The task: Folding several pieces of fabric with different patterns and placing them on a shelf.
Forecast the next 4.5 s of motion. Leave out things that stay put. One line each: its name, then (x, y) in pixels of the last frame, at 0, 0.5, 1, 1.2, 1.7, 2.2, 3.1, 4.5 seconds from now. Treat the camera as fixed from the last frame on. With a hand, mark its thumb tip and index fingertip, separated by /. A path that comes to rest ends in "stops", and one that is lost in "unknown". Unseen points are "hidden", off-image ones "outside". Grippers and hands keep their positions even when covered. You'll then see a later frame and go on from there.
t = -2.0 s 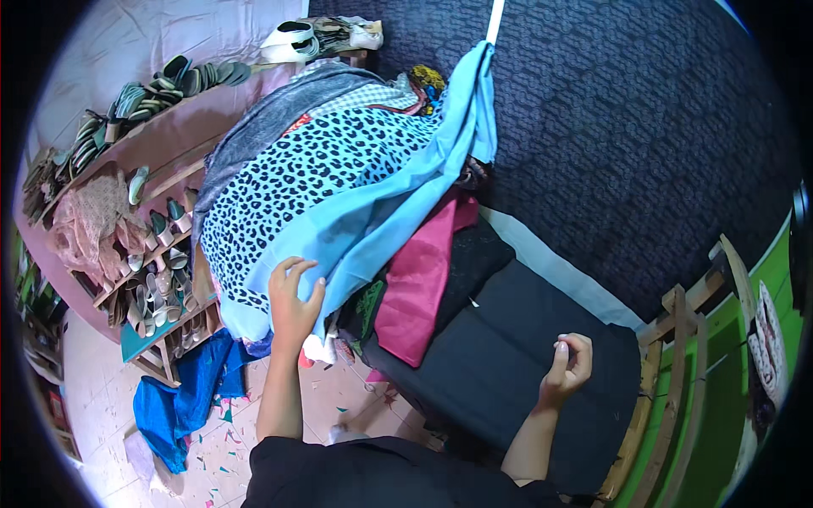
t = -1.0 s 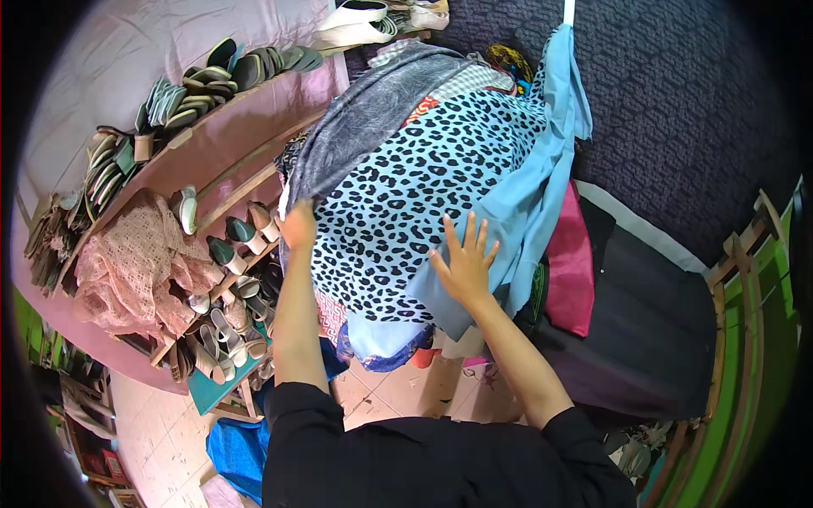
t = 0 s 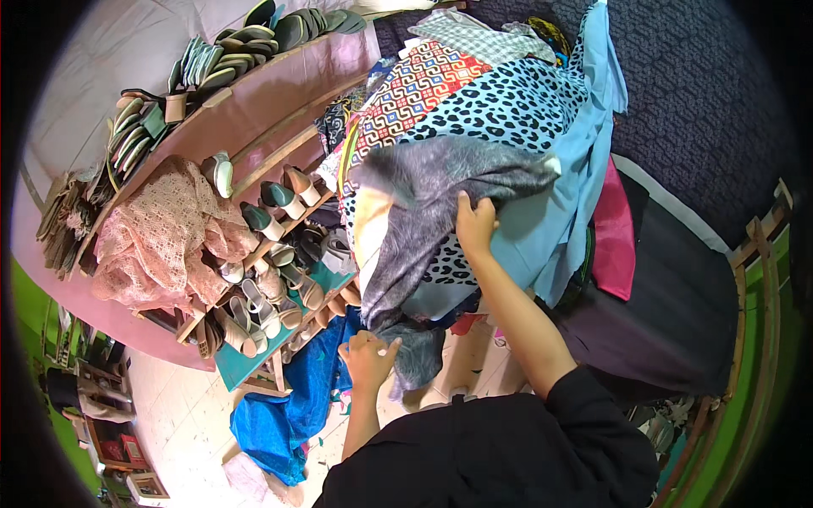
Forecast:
grey mottled fabric with cream backing: (429, 203) (541, 313) (595, 433) (593, 461) (598, 481) (606, 466) (604, 448) (570, 417)
left hand: (394, 340)/(382, 344) (453, 308)/(454, 291) (589, 421)/(611, 399) (591, 461)/(617, 425) (611, 444)/(606, 445) (642, 450)/(640, 440) (626, 431)/(613, 427) (556, 380)/(578, 331)
right hand: (461, 195)/(466, 203) (606, 317)/(600, 304) (586, 445)/(627, 409) (607, 458)/(619, 434) (640, 471)/(654, 451) (650, 466)/(654, 457) (651, 450)/(647, 445) (638, 430)/(646, 420)

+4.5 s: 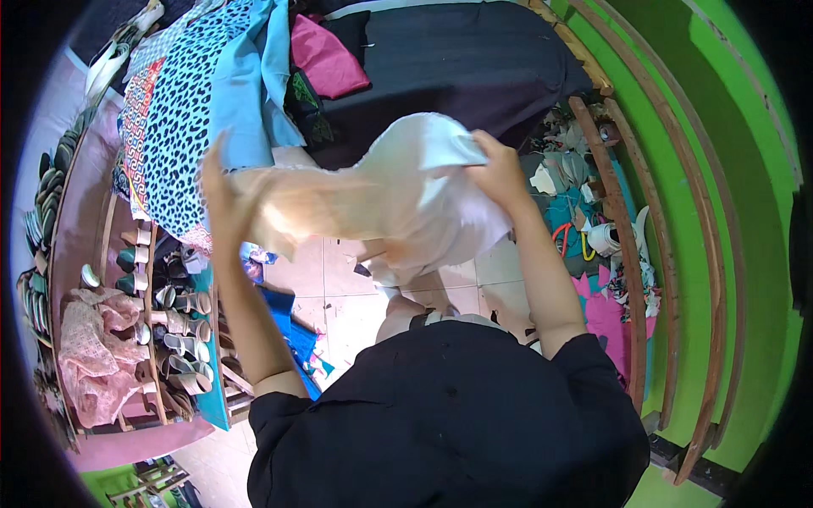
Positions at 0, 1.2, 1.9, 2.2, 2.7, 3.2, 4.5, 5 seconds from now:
grey mottled fabric with cream backing: (375, 203) (299, 181) (329, 199) (322, 235) (373, 205) (335, 162) (421, 234) (395, 251)
left hand: (273, 179)/(232, 134) (127, 149)/(127, 146) (257, 93)/(258, 60) (185, 130)/(184, 128) (332, 170)/(339, 156) (237, 63)/(249, 56) (365, 194)/(368, 200) (390, 221)/(396, 215)
right hand: (468, 161)/(468, 146) (486, 186)/(489, 199) (377, 229)/(371, 223) (413, 200)/(407, 196) (403, 205)/(405, 180) (413, 221)/(413, 207) (493, 227)/(488, 214) (417, 272)/(426, 207)

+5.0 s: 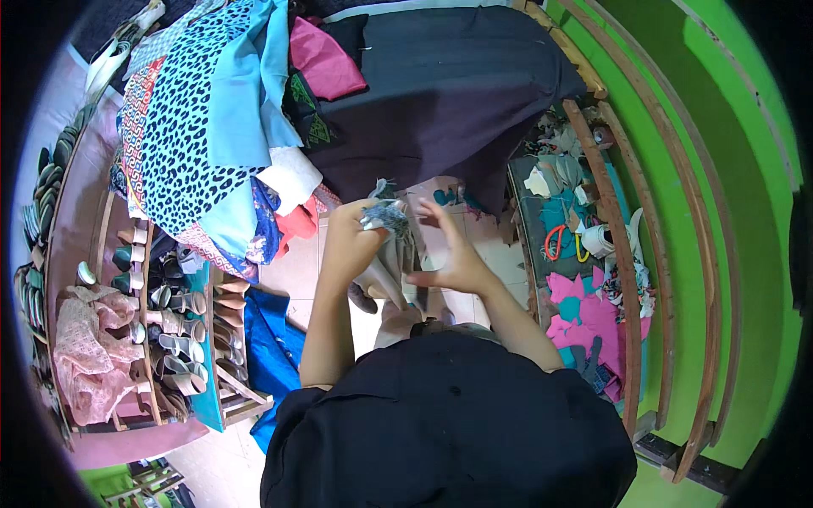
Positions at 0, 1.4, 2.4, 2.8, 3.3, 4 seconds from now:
grey mottled fabric with cream backing: (391, 248) (408, 263) (394, 265) (322, 254) (288, 226) (357, 214)
left hand: (387, 219)/(393, 213) (374, 230)/(407, 229) (375, 240)/(397, 234) (166, 189)/(191, 177) (194, 159)/(228, 145) (223, 123)/(245, 115)
right hand: (413, 270)/(422, 206) (421, 256)/(405, 228) (395, 253)/(397, 237) (456, 297)/(454, 283) (403, 305)/(401, 254) (380, 303)/(402, 251)

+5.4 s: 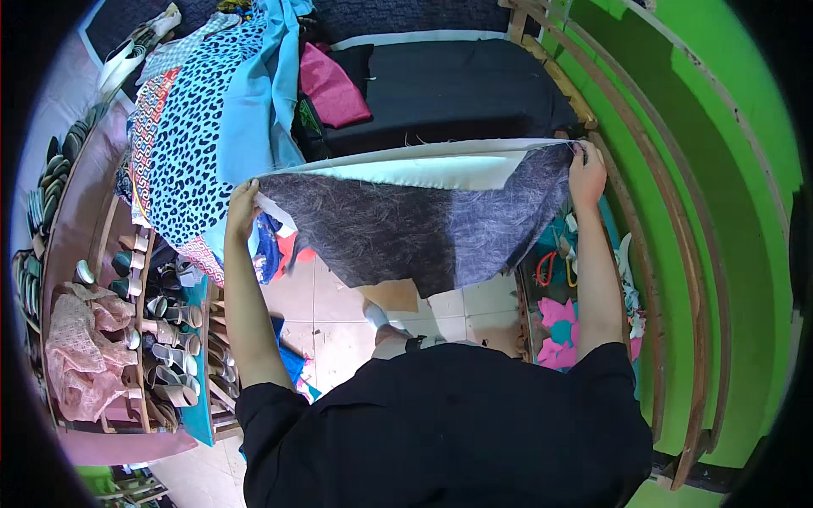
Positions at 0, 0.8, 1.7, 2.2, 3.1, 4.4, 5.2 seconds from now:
grey mottled fabric with cream backing: (413, 222) (424, 121) (423, 95) (418, 62) (414, 65) (418, 67) (400, 108)
left hand: (255, 179)/(262, 183) (271, 79)/(271, 72) (348, 46)/(345, 51) (323, 3)/(318, 10) (390, 32)/(392, 43) (396, 56)/(407, 63) (396, 130)/(406, 138)
right hand: (580, 146)/(580, 140) (601, 58)/(597, 57) (513, 41)/(518, 43) outside (419, 32)/(419, 33) (409, 58)/(408, 53) (387, 77)/(379, 62)

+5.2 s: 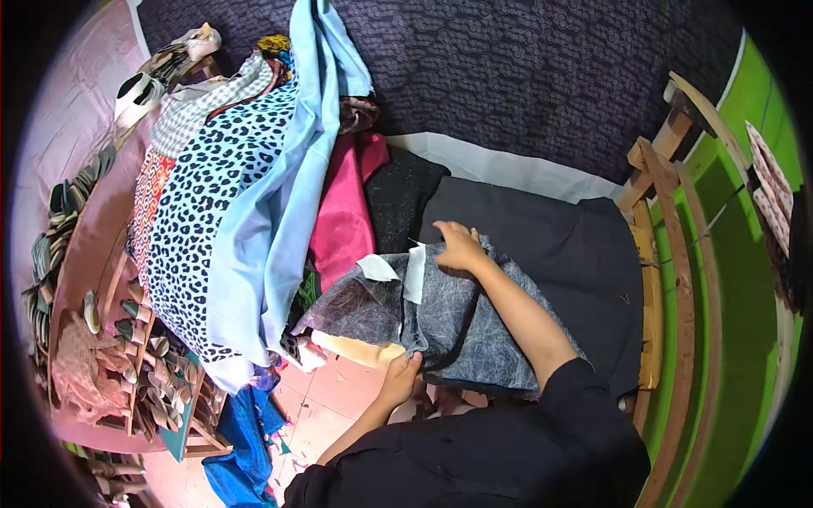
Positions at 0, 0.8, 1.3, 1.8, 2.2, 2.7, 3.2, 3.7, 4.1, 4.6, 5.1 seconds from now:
grey mottled fabric with cream backing: (438, 315) (402, 388) (337, 486) (360, 502) (397, 466) (487, 380) (515, 265) (496, 273) (492, 291) stops
left hand: (419, 355)/(429, 360) (324, 393)/(337, 394) (275, 421)/(283, 413) (277, 430)/(289, 420) (299, 382)/(298, 360) (359, 114)/(403, 103) (442, 42)/(451, 48) (462, 162)/(449, 136) (414, 304)/(413, 263) (478, 309)/(485, 288) (472, 353)/(471, 318)
right hand: (441, 249)/(439, 219) (481, 390)/(487, 383) (445, 501)/(449, 491) outside (555, 482)/(583, 466) (726, 328)/(719, 309) (670, 155)/(667, 144) (551, 171)/(589, 155) (498, 267)/(504, 251) (470, 239)/(471, 239) (514, 249)/(534, 235)

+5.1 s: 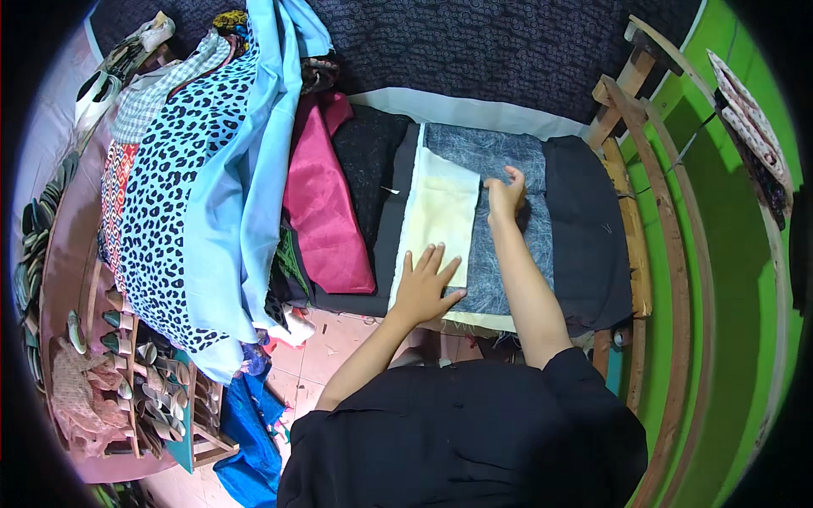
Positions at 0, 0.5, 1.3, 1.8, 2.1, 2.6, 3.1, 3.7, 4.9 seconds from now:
grey mottled fabric with cream backing: (473, 229) (480, 232) (482, 241) (481, 245) (481, 255) (478, 308) (479, 222) (480, 211) (489, 147)
left hand: (463, 291)/(457, 254) (412, 291)/(426, 266) (399, 310)/(420, 296) (384, 311)/(408, 303) (376, 320)/(398, 313) (352, 355)/(368, 355) (404, 162)/(411, 164) (419, 177)/(422, 163) (392, 174)/(387, 146)
right hand: (491, 184)/(509, 169) (475, 213)/(474, 192) (544, 322)/(540, 293) (541, 324)/(526, 305) (556, 341)/(531, 324) (565, 369)/(552, 361) (563, 186)/(561, 171) (553, 180)/(561, 169) (577, 217)/(579, 223)

